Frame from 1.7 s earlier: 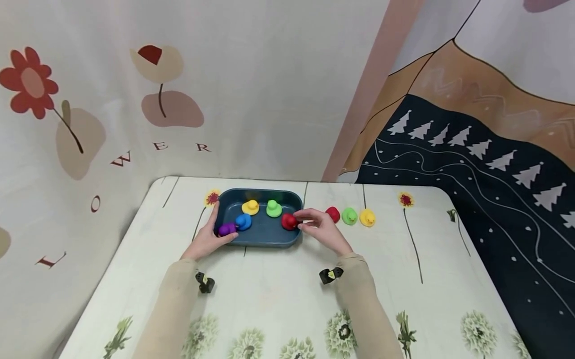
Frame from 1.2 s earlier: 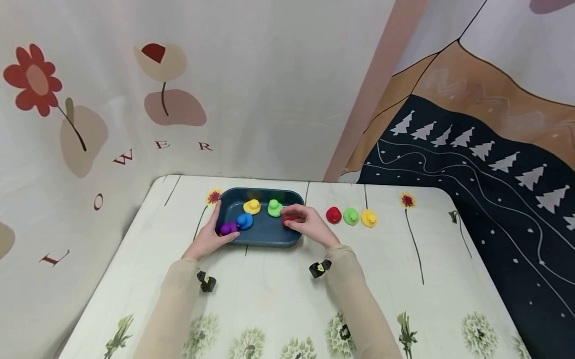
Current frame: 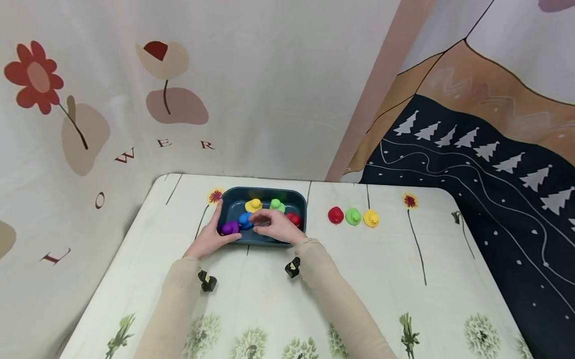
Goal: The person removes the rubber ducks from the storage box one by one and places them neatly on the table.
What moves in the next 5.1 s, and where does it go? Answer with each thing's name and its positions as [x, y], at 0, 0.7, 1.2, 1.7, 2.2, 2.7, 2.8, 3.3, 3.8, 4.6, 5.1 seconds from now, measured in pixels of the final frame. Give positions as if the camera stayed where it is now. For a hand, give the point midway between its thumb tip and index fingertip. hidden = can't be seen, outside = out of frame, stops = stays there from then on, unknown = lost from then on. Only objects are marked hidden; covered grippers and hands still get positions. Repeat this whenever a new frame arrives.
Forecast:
blue rubber duck: [245, 220] [244, 220] [245, 219] [247, 222] [247, 223] [247, 222] [247, 222] [250, 220] [258, 220] [281, 220] [299, 221]
right hand: [243, 226] [235, 218] [235, 220] [234, 222] [234, 223] [235, 221] [234, 221] [240, 219] [248, 218] [272, 219] [290, 219]

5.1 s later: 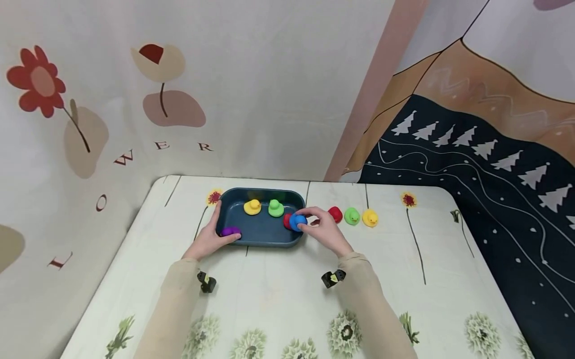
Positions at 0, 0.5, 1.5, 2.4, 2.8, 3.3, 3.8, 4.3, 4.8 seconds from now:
blue rubber duck: [297, 222] [316, 228] [350, 236] [381, 236] [388, 230] [390, 222] stops
right hand: [289, 220] [308, 225] [344, 232] [376, 231] [383, 225] [385, 218] [383, 219] [384, 218] [385, 211]

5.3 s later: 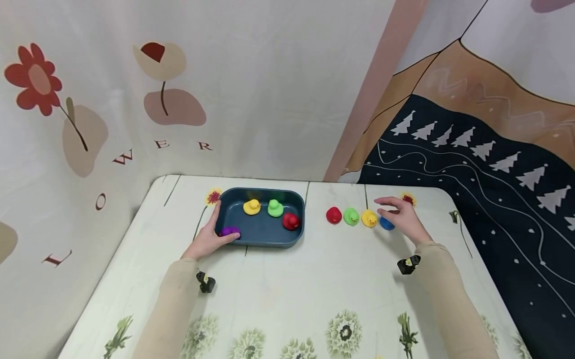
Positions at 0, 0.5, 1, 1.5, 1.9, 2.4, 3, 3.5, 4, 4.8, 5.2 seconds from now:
red rubber duck: [291, 221] [291, 221] [291, 221] [291, 221] [291, 221] [291, 221] [281, 222] [274, 231] [272, 233] [267, 234] [264, 232]
right hand: [370, 205] [347, 208] [322, 211] [301, 213] [287, 217] [272, 215] [262, 222] [260, 227] [260, 229] [259, 236] [255, 233]

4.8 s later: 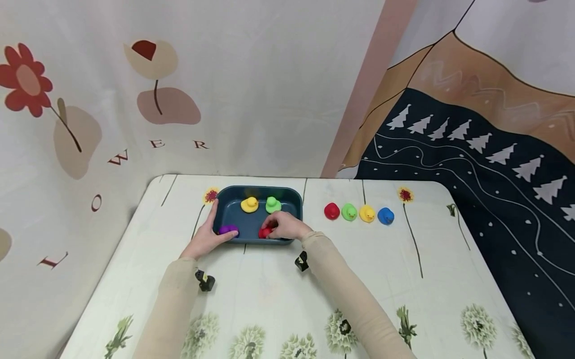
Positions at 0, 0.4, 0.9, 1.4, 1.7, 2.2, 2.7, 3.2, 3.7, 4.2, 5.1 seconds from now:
red rubber duck: [265, 232] [262, 230] [265, 224] [284, 221] [301, 224] [325, 230] [333, 232] stops
right hand: [257, 234] [253, 231] [258, 224] [278, 220] [295, 223] [319, 229] [327, 230] [327, 231] [329, 226] [324, 221] [288, 212]

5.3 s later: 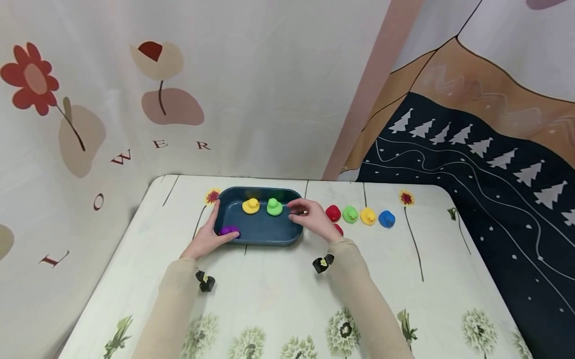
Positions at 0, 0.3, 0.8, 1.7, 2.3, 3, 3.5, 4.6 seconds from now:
green rubber duck: [274, 206] [274, 206] [273, 207] [268, 217] [263, 222] [262, 225] [264, 222] [290, 219]
right hand: [280, 212] [270, 210] [263, 204] [259, 213] [251, 220] [250, 223] [254, 220] [281, 217]

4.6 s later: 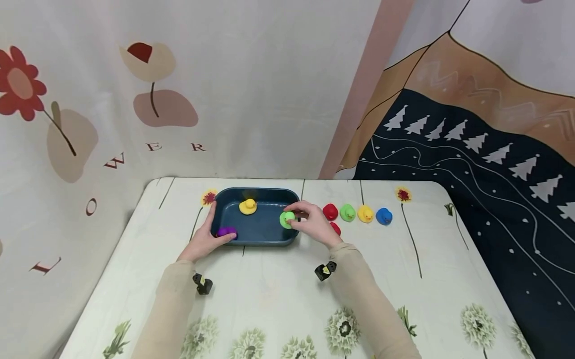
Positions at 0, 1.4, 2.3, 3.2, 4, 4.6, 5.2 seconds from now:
green rubber duck: [287, 219] [331, 225] [352, 230] [351, 233] stops
right hand: [278, 218] [323, 222] [345, 227] [345, 232] [344, 234] [337, 217] [308, 207]

